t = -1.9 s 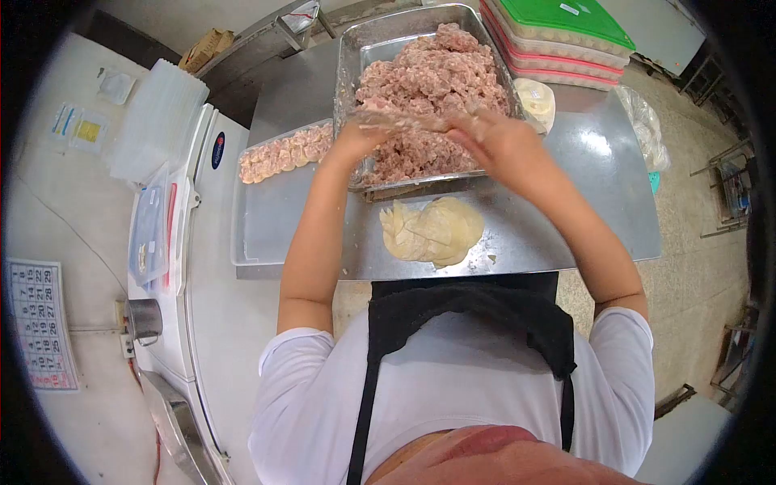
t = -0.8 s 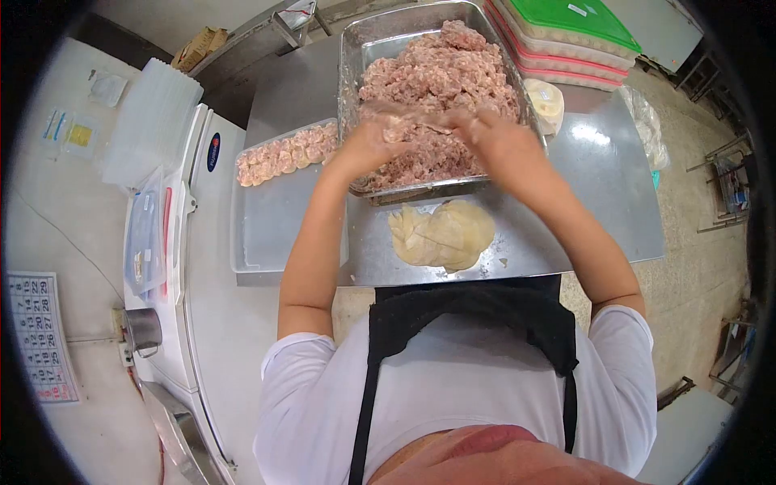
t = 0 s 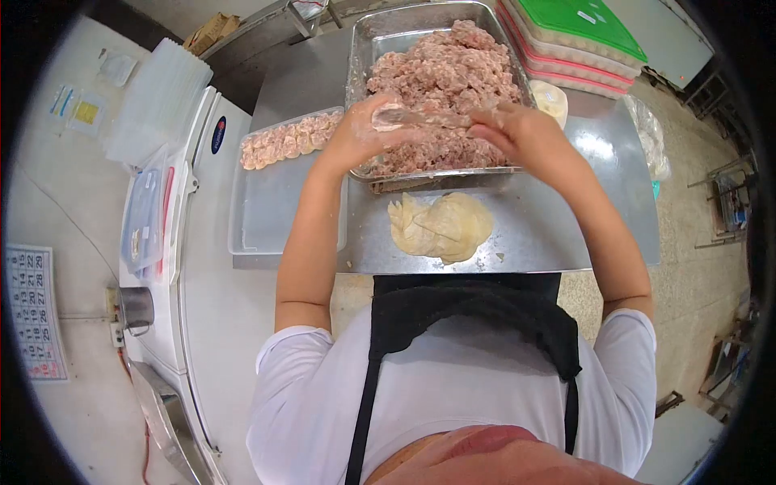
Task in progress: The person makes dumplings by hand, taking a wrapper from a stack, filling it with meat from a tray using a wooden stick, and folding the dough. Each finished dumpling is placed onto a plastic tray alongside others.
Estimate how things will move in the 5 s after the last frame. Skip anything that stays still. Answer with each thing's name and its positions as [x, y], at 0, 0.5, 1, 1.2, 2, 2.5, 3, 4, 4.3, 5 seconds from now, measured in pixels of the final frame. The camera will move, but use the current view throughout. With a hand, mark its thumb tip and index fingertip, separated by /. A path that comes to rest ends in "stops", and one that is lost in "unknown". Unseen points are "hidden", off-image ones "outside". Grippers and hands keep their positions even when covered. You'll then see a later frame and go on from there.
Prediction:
wooden stick: [434, 119] [457, 104] [442, 123] [426, 128] [421, 142] [450, 109] [476, 86] [437, 81] [437, 119] [482, 95]
meat-filled dumpling: [387, 120] [297, 158] [317, 152] stops
dumpling wrapper: hidden hidden hidden hidden hidden [423, 166] [430, 108] [372, 97] [391, 104] [392, 111]
left hand: [408, 133]/[399, 102] [306, 164]/[286, 143] [326, 156]/[306, 123] [336, 167]/[331, 149] [449, 214]/[454, 204] [395, 147]/[411, 136] [398, 81]/[423, 70] [341, 86]/[362, 76] [415, 123]/[418, 84] [419, 119]/[406, 73]
right hand: [478, 129]/[476, 115] [472, 109]/[475, 100] [466, 117]/[481, 123] [452, 115]/[466, 113] [436, 141]/[455, 148] [467, 115]/[465, 130] [498, 97]/[476, 110] [473, 96]/[475, 95] [486, 131]/[482, 129] [522, 111]/[517, 102]

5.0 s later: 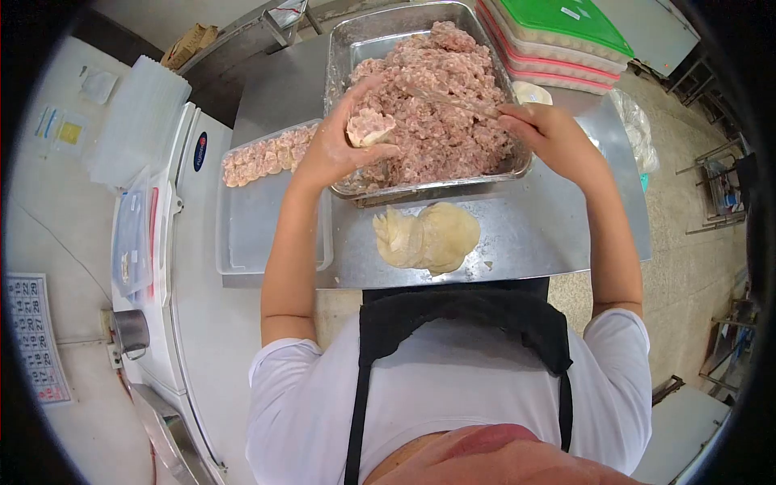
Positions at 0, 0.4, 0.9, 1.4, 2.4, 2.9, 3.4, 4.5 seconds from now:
wooden stick: [463, 104] [413, 118] [405, 137] [446, 112] [434, 137] [441, 149] [395, 158] [445, 95]
dumpling wrapper: [370, 127] [369, 127] [364, 134] [253, 186] [288, 174] stops
dumpling wrapper: hidden hidden hidden hidden hidden hidden [439, 232] [408, 114]
left hand: [398, 134]/[383, 86] [389, 135]/[378, 119] [395, 144]/[382, 118] [261, 186]/[241, 168] [413, 250]/[407, 240] [414, 238]/[417, 221] [439, 246]/[445, 227] [374, 98]/[393, 83]
right hand: [506, 120]/[500, 110] [456, 131]/[456, 113] [449, 155]/[443, 143] [460, 120]/[460, 112] [463, 128]/[475, 127] [450, 138]/[479, 139] [401, 150]/[421, 146] [465, 105]/[447, 121]

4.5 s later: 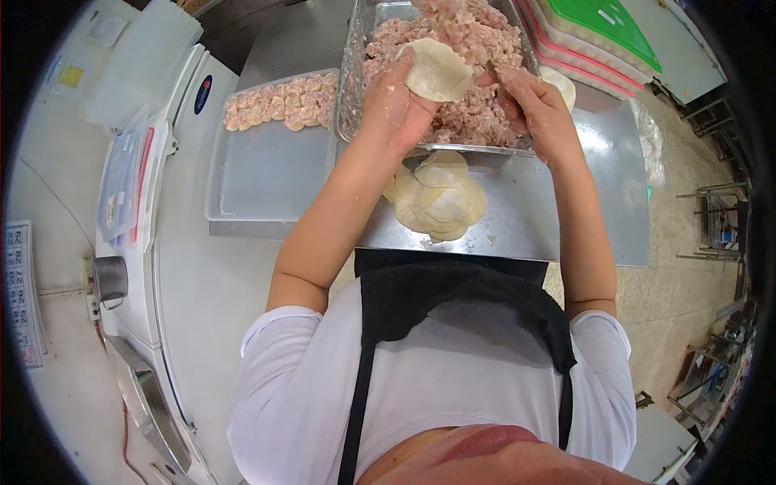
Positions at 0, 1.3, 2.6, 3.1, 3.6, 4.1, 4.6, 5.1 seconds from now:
wooden stick: [483, 56] [443, 84] [436, 94] [423, 81] [446, 82] [463, 91] [464, 137] [448, 129]
dumpling wrapper: [436, 70] [387, 78] [388, 86] [335, 79] [272, 126] [278, 123] stops
dumpling wrapper: hidden hidden hidden hidden hidden hidden [405, 163] [321, 130]
left hand: [405, 47]/[426, 38] [412, 92]/[411, 41] [405, 102]/[397, 66] [361, 89]/[352, 71] [281, 127]/[258, 108] [316, 141]/[314, 122] [428, 173]/[426, 166] [292, 123]/[307, 102]
right hand: [502, 68]/[479, 82] [494, 105]/[490, 107] [475, 104]/[472, 92] [463, 90]/[459, 83] [474, 94]/[475, 86] [501, 87]/[513, 89] [480, 133]/[493, 132] [471, 120]/[486, 133]

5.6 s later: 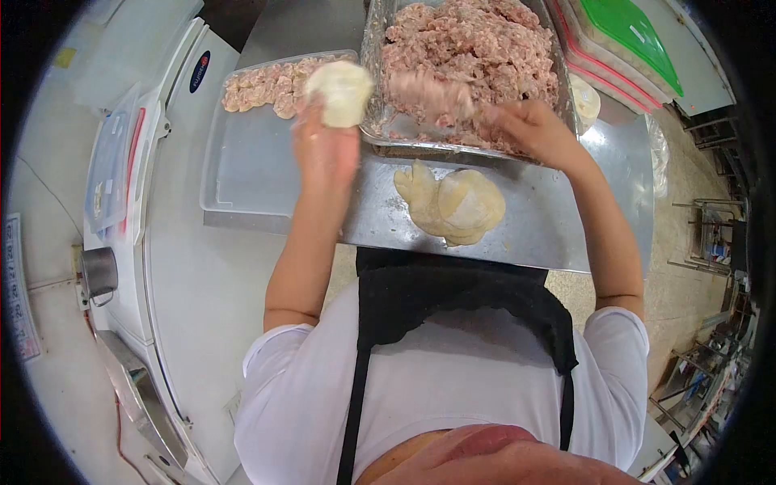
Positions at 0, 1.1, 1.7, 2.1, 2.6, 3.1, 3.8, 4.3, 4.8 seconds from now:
wooden stick: [463, 104] [506, 82] [501, 65] [528, 74] [466, 90] [459, 95] [447, 81] [486, 73] [495, 69]
dumpling wrapper: [338, 93] [419, 54] [413, 63] [428, 65] [418, 77] [411, 82] [387, 65] [247, 117] [266, 108]
left hand: [321, 86]/[326, 68] [430, 57]/[430, 31] [442, 80]/[437, 64] [455, 90]/[448, 46] [452, 92]/[439, 73] [443, 106]/[441, 66] [426, 88]/[413, 56] [261, 117]/[238, 96] [269, 112]/[247, 77]
right hand: [491, 111]/[482, 119] [544, 99]/[534, 96] [532, 85]/[533, 69] [569, 102]/[563, 94] [505, 114]/[500, 94] [509, 113]/[500, 99] [493, 102]/[487, 85] [514, 95]/[515, 86] [518, 90]/[520, 92]

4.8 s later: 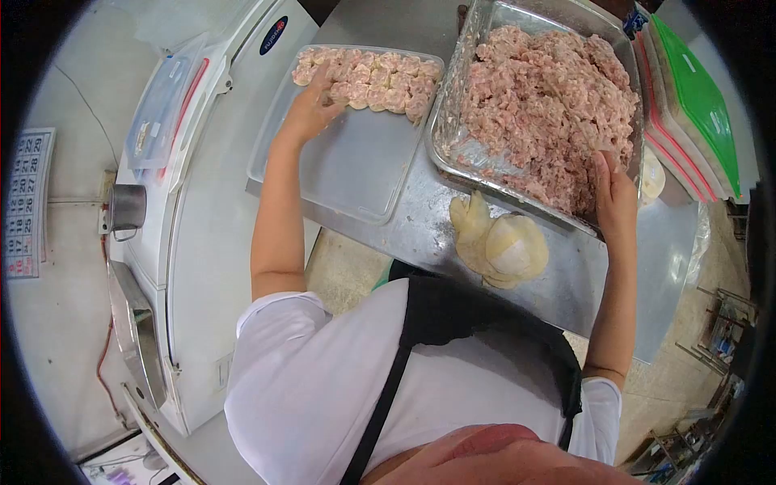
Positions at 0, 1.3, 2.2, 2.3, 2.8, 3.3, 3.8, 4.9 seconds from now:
wooden stick: [580, 125] [570, 159] [536, 187] [549, 181] [570, 203] [554, 146] [534, 125] [594, 185]
dumpling wrapper: hidden [528, 268] [512, 235] [488, 219] [502, 251] [500, 98] [478, 91] [515, 136]
left hand: [339, 99]/[324, 57] [569, 212]/[572, 167] [502, 216]/[504, 212] [479, 185]/[487, 186] [505, 226]/[522, 224] [448, 62]/[500, 60] [440, 46]/[492, 56] [526, 170]/[525, 101]
right hand: [596, 155]/[596, 156] [598, 186]/[609, 199] [558, 196]/[557, 188] [570, 190]/[564, 189] [589, 212]/[599, 224] [585, 182]/[591, 168] [574, 155]/[575, 139] [622, 207]/[623, 202]

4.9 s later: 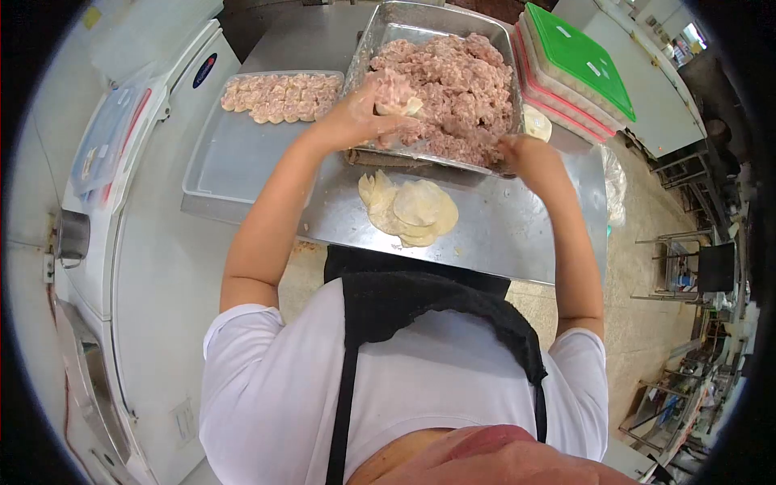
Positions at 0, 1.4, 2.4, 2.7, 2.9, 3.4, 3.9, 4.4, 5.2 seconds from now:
wooden stick: [479, 137] [460, 126] [467, 98] [469, 112] [466, 89] [454, 118] [438, 149] [405, 124] [393, 141]
dumpling wrapper: [396, 101] [414, 107] [248, 117] stops
left hand: [409, 122]/[403, 78] [434, 132]/[426, 93] [252, 116]/[237, 92] [261, 112]/[255, 89] [346, 145]/[348, 139] [424, 200]/[427, 192] [419, 220]/[425, 199] [406, 181]/[405, 178] [417, 191]/[419, 187]
right hand: [508, 145]/[509, 144] [503, 152]/[504, 137] [477, 118]/[477, 113] [482, 112]/[493, 112] [497, 83]/[510, 85] [481, 114]/[490, 120] [461, 146]/[471, 148] [423, 119]/[446, 126] [408, 140]/[428, 145]

